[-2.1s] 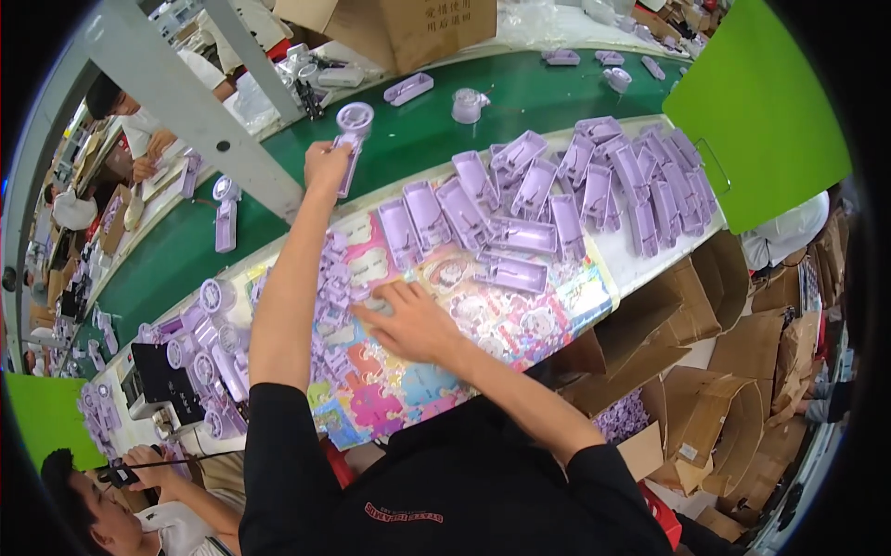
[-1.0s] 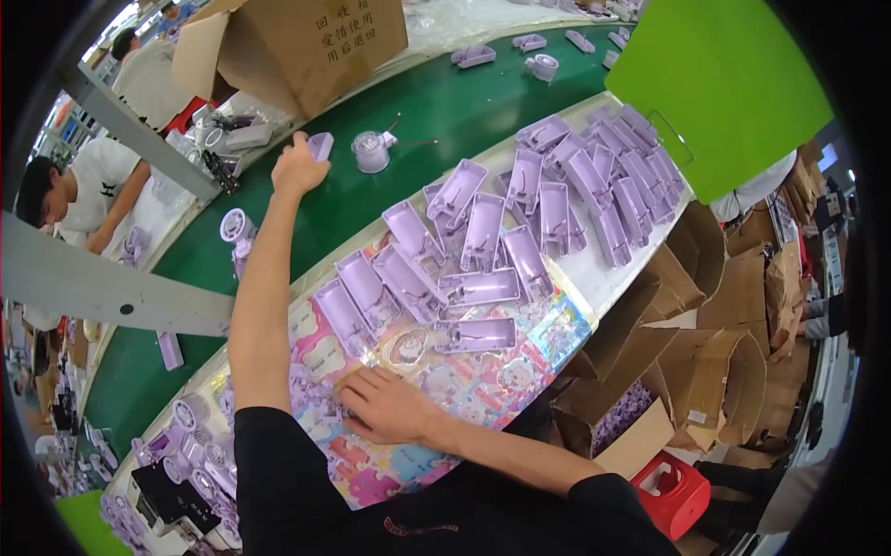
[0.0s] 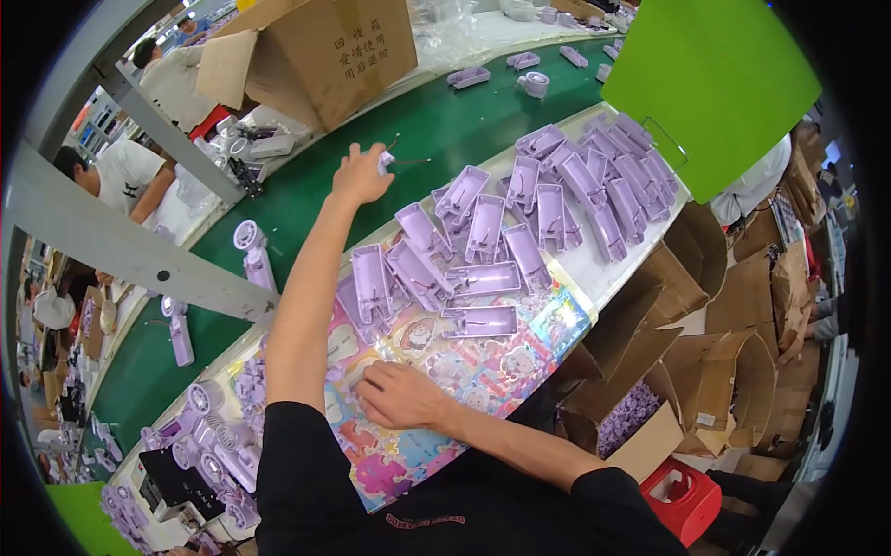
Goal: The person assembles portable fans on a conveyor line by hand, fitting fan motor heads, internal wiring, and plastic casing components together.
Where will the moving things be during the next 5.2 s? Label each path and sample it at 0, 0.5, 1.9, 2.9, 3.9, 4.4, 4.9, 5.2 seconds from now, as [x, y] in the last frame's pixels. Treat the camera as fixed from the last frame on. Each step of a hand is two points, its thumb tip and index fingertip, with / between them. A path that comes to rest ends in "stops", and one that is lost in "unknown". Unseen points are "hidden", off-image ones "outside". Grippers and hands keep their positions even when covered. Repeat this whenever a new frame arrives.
purple handle casing: [369, 282] [369, 282] [369, 282] [369, 282] [421, 397] [397, 387] [303, 239] [308, 233]
round purple fan motor head: [380, 163] [350, 196] [424, 462] [488, 412] [480, 420] [457, 403] [304, 185] [295, 194]
small purple plastic clip: [354, 379] [364, 364] [451, 417] [505, 362] [445, 391] [425, 376] [302, 206] [302, 210]
small purple plastic clip: hidden hidden hidden [386, 429] hidden hidden [393, 406] [392, 408]
left hand: [383, 174]/[384, 149] [363, 192]/[347, 165] [440, 428]/[436, 421] [347, 304]/[383, 264] [424, 421]/[427, 368] [418, 399]/[420, 356] [303, 212]/[300, 212] [305, 213]/[299, 218]
right hand: [364, 400]/[369, 389] [366, 382]/[371, 372] [453, 428]/[444, 410] [469, 422]/[479, 353] [477, 408]/[471, 371] [464, 387]/[458, 349] [388, 428]/[384, 413] [392, 425]/[391, 411]

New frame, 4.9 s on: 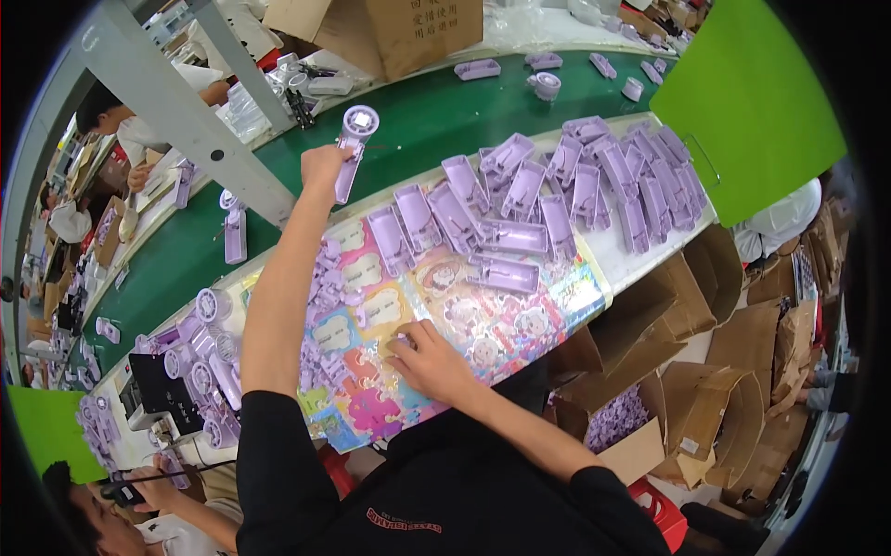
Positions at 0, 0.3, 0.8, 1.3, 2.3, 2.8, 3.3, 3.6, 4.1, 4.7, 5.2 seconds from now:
purple handle casing: [345, 174] [348, 173] [273, 217] stops
round purple fan motor head: [359, 122] [345, 134] [282, 163] stops
small purple plastic clip: [404, 338] [402, 340] [402, 338] [396, 347] [398, 352] [400, 349] [399, 346] [401, 343] [386, 339] [404, 349] [482, 318]
left hand: [351, 149]/[347, 150] [350, 154]/[342, 159] [397, 198]/[389, 180] [364, 376]/[319, 347] [358, 361]/[322, 338] [357, 360]/[319, 338] [355, 361]/[319, 340] [355, 360]/[319, 339] [354, 361]/[318, 341] [351, 361]/[316, 340] [444, 180]/[442, 156]
right hand: [390, 367]/[390, 350] [395, 364]/[397, 350] [401, 357]/[404, 344] [402, 354]/[402, 340] [408, 355]/[404, 343] [408, 356]/[405, 344] [407, 359]/[404, 346] [405, 360]/[402, 344] [401, 361]/[390, 337] [411, 354]/[411, 336] [471, 322]/[476, 310]

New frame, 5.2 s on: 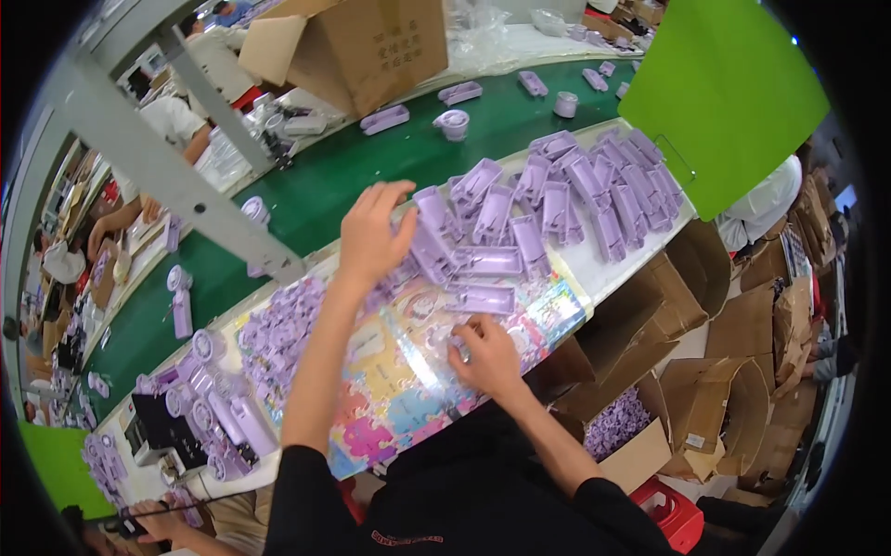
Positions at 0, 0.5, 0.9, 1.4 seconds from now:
round purple fan motor head: [452, 125] [448, 124] [421, 119] [391, 372]
small purple plastic clip: [458, 343] [454, 336] [447, 332] [485, 310]
left hand: [409, 213]/[405, 191] [465, 141]/[436, 114] [438, 131]/[413, 108] [398, 376]/[399, 342]
right hand: [451, 347]/[455, 335] [447, 356]/[448, 338] [446, 354]/[446, 332] [479, 323]/[477, 305]

